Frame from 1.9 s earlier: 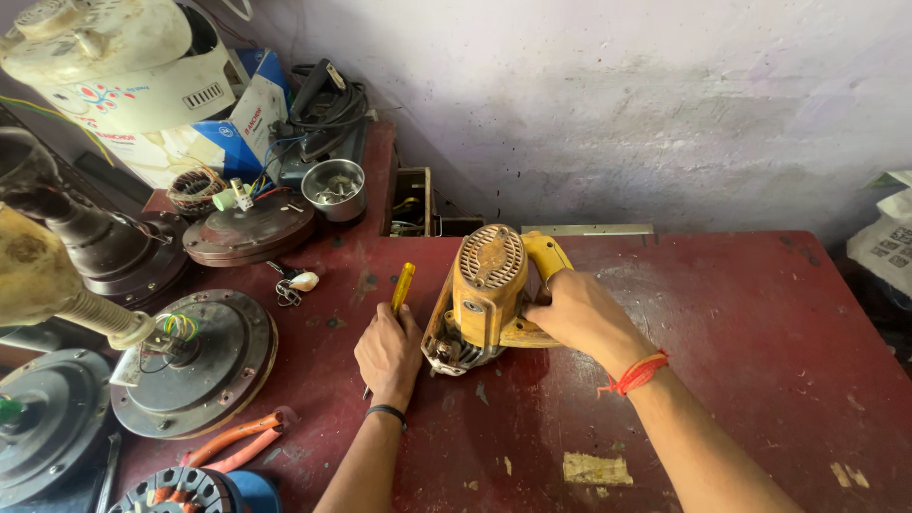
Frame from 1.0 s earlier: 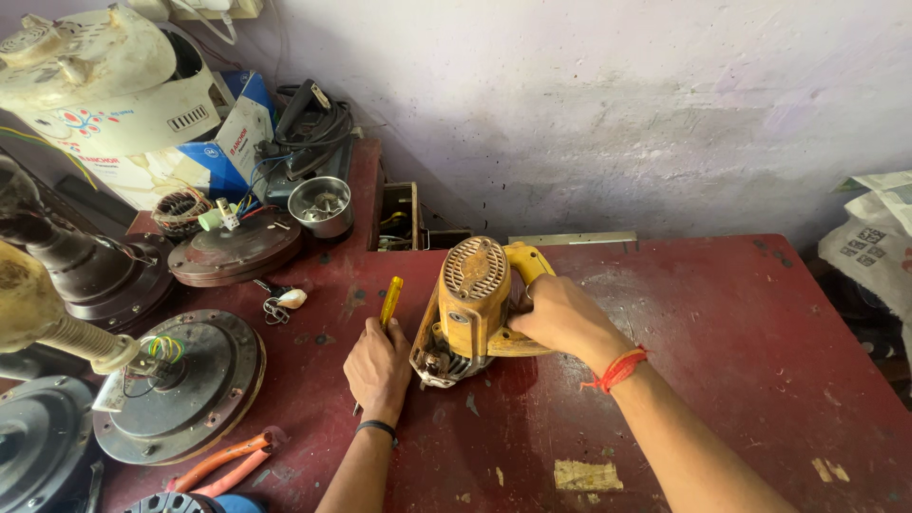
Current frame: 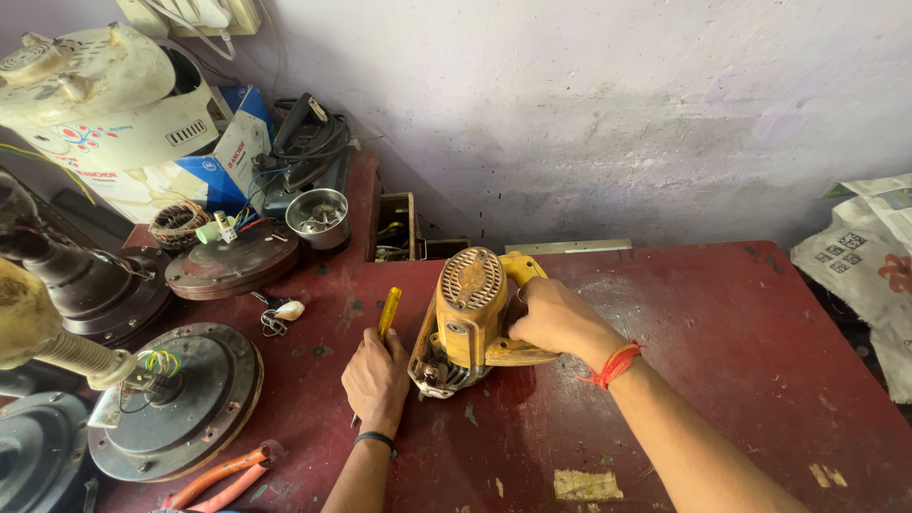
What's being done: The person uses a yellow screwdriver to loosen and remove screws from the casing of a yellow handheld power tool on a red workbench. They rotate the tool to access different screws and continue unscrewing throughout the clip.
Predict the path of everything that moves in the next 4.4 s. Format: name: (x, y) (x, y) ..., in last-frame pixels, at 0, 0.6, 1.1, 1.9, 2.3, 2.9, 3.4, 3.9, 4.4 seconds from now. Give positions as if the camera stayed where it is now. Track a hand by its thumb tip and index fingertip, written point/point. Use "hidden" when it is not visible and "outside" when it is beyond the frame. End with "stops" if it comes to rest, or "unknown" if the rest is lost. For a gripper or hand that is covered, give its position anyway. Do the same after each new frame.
yellow screwdriver: (386, 321) (386, 320) (387, 320) (387, 318) (393, 319) (403, 310) (368, 356) stops
left hand: (390, 330)/(381, 344) (390, 330)/(380, 344) (390, 331)/(382, 345) (391, 328)/(382, 342) (392, 331)/(381, 338) (411, 314)/(397, 313) (424, 304)/(422, 296) (430, 306)/(425, 294) (432, 301)/(426, 295)
right hand: (521, 330)/(535, 312) (516, 332)/(531, 317) (518, 330)/(538, 316) (517, 332)/(532, 320) (518, 311)/(522, 308) (513, 304)/(520, 305) (507, 337)/(518, 330) (505, 338)/(521, 331) (510, 333)/(519, 326)

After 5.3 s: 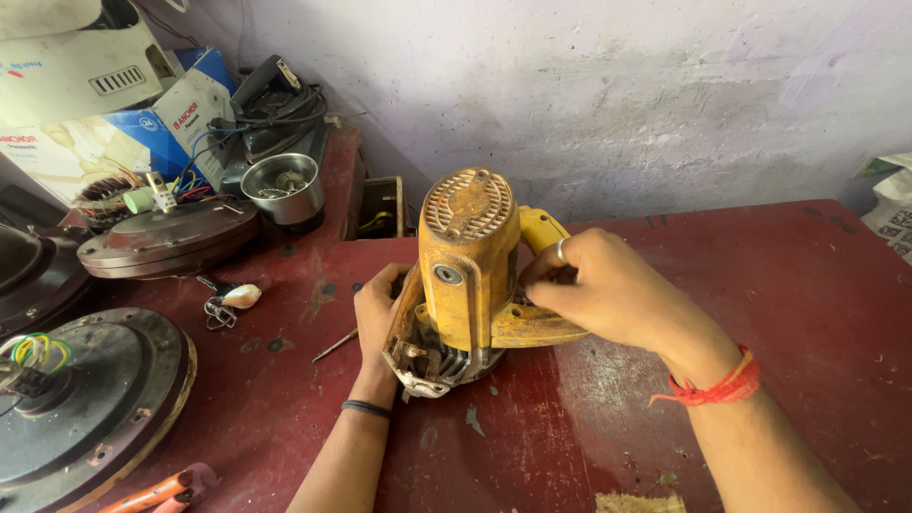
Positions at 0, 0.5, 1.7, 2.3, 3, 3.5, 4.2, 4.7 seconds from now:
yellow handheld power saw: (472, 286) (470, 286) (469, 285) (474, 288) (477, 288) (477, 288) (477, 288) (475, 263)
yellow screwdriver: (336, 345) (336, 345) (336, 345) (336, 345) (374, 307) (326, 192) (626, 120) (584, 150)
long metal screw: hidden hidden hidden (629, 272) (618, 315) stops
left hand: (420, 268)/(416, 272) (418, 266)/(418, 272) (420, 267)/(417, 273) (421, 269)/(417, 275) (421, 275)/(407, 266) (328, 214)/(315, 178) (607, 202)/(581, 125) (581, 230)/(580, 197)
right hand: (528, 293)/(528, 283) (523, 296)/(532, 288) (525, 298)/(534, 290) (648, 254)/(650, 258) (657, 263)/(646, 264) (647, 194)/(628, 181) (559, 241)/(535, 243) (588, 211)/(579, 226)

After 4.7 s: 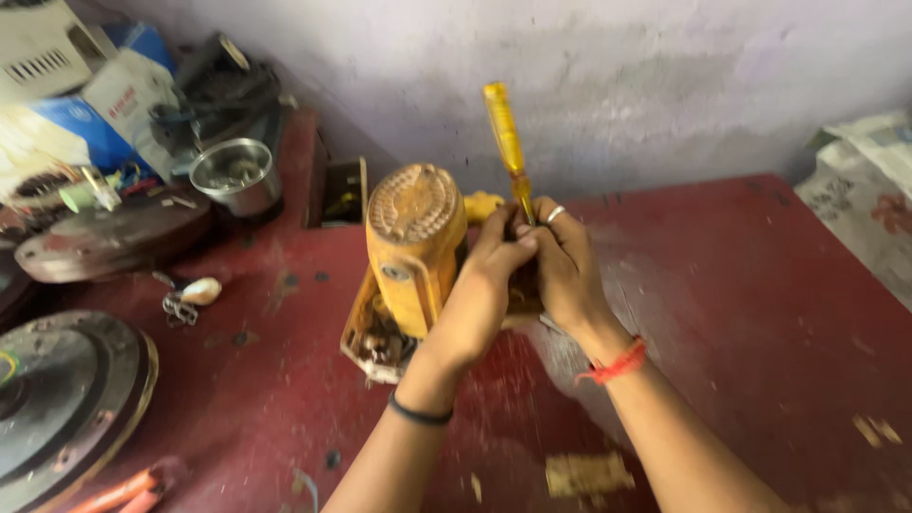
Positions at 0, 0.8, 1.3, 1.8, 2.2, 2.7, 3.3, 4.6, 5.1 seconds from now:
yellow handheld power saw: (425, 274) (392, 287) (414, 306) (402, 304) (386, 305) (396, 300) (388, 301) (377, 307) (378, 307)
yellow screwdriver: (516, 171) (512, 181) (551, 240) (484, 220) (452, 251) (421, 256) (393, 288) (377, 301) (361, 305)
left hand: (520, 243)/(525, 208) (469, 225)/(507, 218) (536, 316)/(536, 262) (357, 305)/(365, 294) (410, 358)/(420, 327) (410, 355)/(418, 340) (415, 385)/(423, 373) (411, 372)/(434, 360) (409, 367)/(429, 354)
right hand: (530, 222)/(523, 237) (510, 239)/(497, 243) (542, 281)/(526, 280) (462, 287)/(460, 299) (422, 332)/(418, 319) (395, 309)/(398, 264) (377, 325)/(378, 282) (332, 307)/(347, 214) (354, 291)/(347, 208)

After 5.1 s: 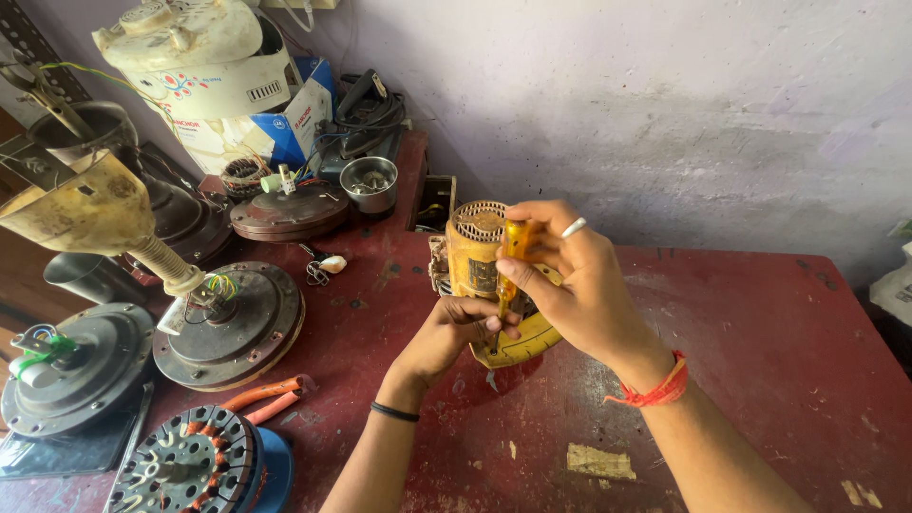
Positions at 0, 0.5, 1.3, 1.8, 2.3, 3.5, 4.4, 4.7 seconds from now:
yellow handheld power saw: (480, 279) (480, 279) (481, 279) (483, 278) (484, 279) (501, 277) (493, 282) (489, 283)
yellow screwdriver: (509, 274) (506, 276) (507, 277) (510, 280) (512, 279) (686, 380) (533, 287) (525, 281)
left hand: (499, 322)/(513, 316) (502, 322)/(514, 318) (502, 322)/(511, 317) (501, 327)/(504, 316) (504, 326)/(507, 319) (500, 363)/(503, 308) (466, 349)/(485, 321) (477, 361)/(475, 323)
right hand: (501, 266)/(506, 221) (505, 259)/(503, 221) (503, 263)/(503, 212) (511, 259)/(500, 218) (506, 266)/(507, 227) (617, 338)/(606, 319) (536, 259)/(548, 226) (526, 252)/(537, 222)

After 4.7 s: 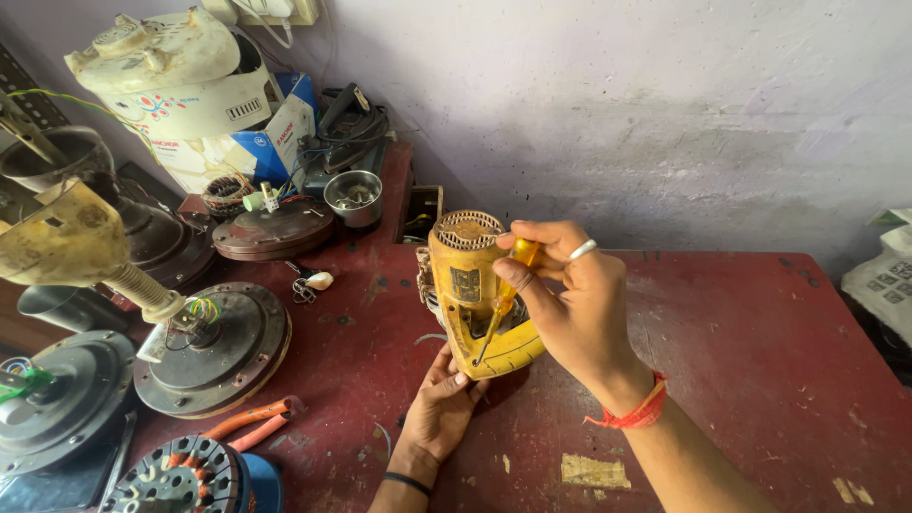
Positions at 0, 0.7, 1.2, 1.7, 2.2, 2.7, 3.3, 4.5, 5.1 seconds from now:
yellow screwdriver: (506, 294) (479, 301) (475, 306) (476, 309) (474, 312) (479, 308) (484, 304) (491, 297) (497, 297)
left hand: (465, 373)/(463, 334) (462, 368)/(465, 338) (471, 372)/(479, 342) (477, 385)/(478, 343) (474, 386)/(475, 347) (471, 378)/(479, 346) (473, 377)/(472, 370) (475, 377)/(477, 371) (487, 378)/(480, 374)
right hand: (505, 265)/(515, 234) (465, 279)/(473, 247) (462, 287)/(459, 258) (469, 293)/(458, 265) (472, 306)/(475, 279) (472, 297)/(475, 272) (478, 292)/(480, 265) (495, 285)/(489, 266) (481, 285)/(489, 262)

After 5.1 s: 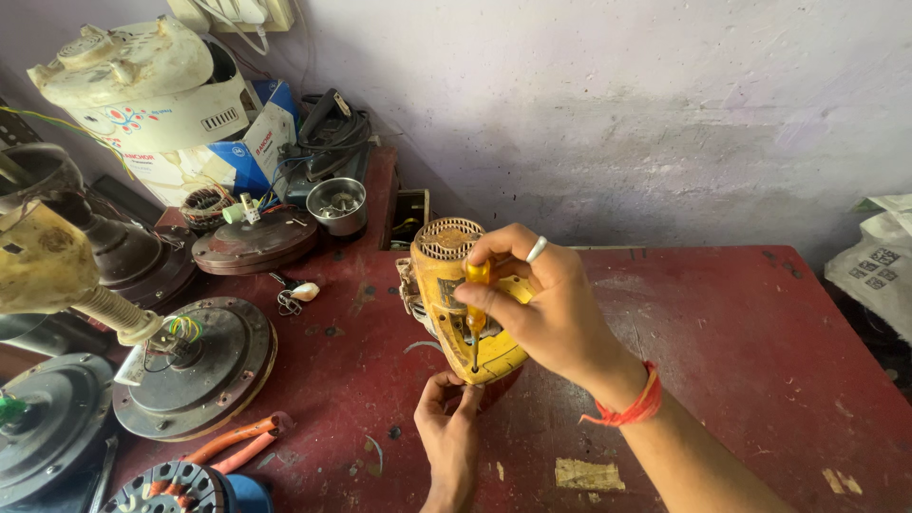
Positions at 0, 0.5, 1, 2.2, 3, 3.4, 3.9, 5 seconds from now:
yellow handheld power saw: (456, 301) (454, 300) (455, 302) (459, 296) (469, 295) (482, 295) (468, 345) (484, 310)
yellow screwdriver: (476, 309) (469, 313) (469, 318) (487, 307) (603, 249) (644, 316) (631, 321) (618, 251)
left hand: (476, 384)/(469, 380) (475, 383)/(467, 378) (473, 383)/(467, 379) (473, 380)/(444, 356) (476, 387)/(430, 308) (502, 274)/(400, 223) (487, 348)/(414, 286) (473, 250)/(442, 205)
right hand: (461, 295)/(468, 271) (467, 299)/(463, 269) (471, 296)/(459, 274) (483, 293)/(489, 263) (668, 207)/(702, 182) (681, 317)/(704, 320) (547, 341)/(544, 342) (634, 258)/(640, 248)

